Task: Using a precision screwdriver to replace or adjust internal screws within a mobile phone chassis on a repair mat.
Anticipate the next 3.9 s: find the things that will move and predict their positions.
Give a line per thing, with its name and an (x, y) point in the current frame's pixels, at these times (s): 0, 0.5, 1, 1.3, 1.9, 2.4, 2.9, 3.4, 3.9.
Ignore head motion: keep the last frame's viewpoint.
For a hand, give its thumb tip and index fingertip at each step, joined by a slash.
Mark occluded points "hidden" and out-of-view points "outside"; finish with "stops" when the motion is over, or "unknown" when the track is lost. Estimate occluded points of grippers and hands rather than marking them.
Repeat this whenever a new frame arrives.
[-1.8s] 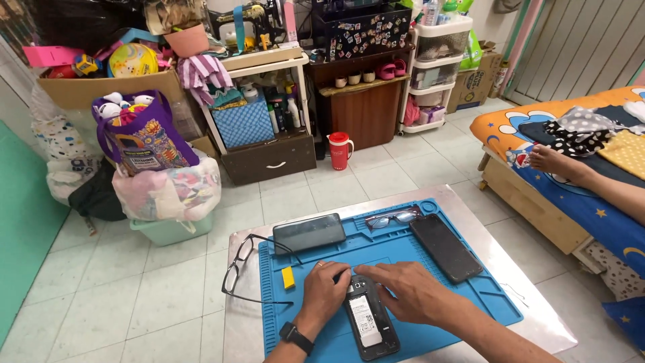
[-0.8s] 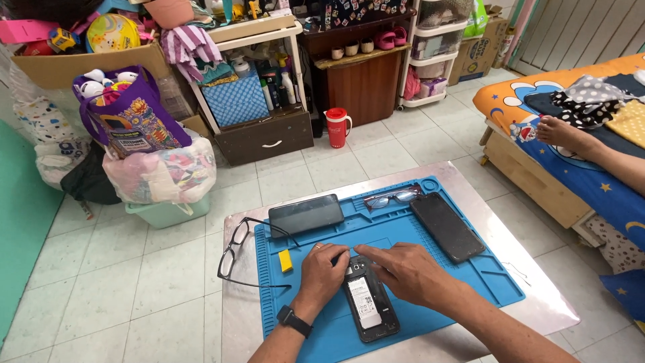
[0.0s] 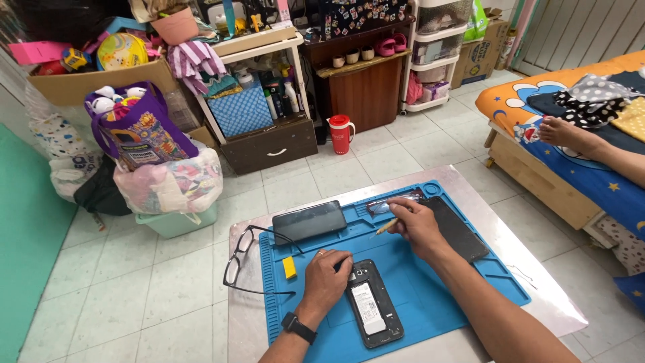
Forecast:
left hand: (350, 259)/(353, 258) (350, 260)/(353, 259) (352, 265)/(353, 260) (351, 265)/(353, 259) (352, 266)/(353, 261) (352, 266)/(353, 261) (352, 266)/(353, 262) (352, 261)/(346, 247) (355, 263)/(353, 260)

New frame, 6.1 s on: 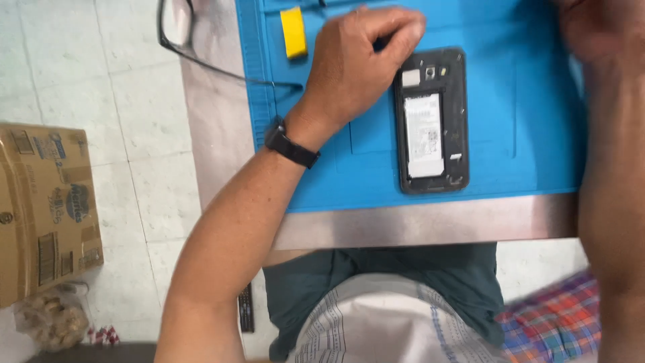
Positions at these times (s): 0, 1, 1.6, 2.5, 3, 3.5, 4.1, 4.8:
left hand: (419, 28)/(423, 33) (401, 130)/(403, 124) (395, 106)/(400, 98) (388, 104)/(399, 105) (388, 113)/(393, 130) (388, 115)/(370, 150) (393, 108)/(375, 152) (394, 119)/(383, 109)
right hand: outside (499, 71)/(491, 52) (503, 67)/(493, 49) (503, 69)/(493, 49) (505, 69)/(495, 50) (509, 69)/(499, 51) stops

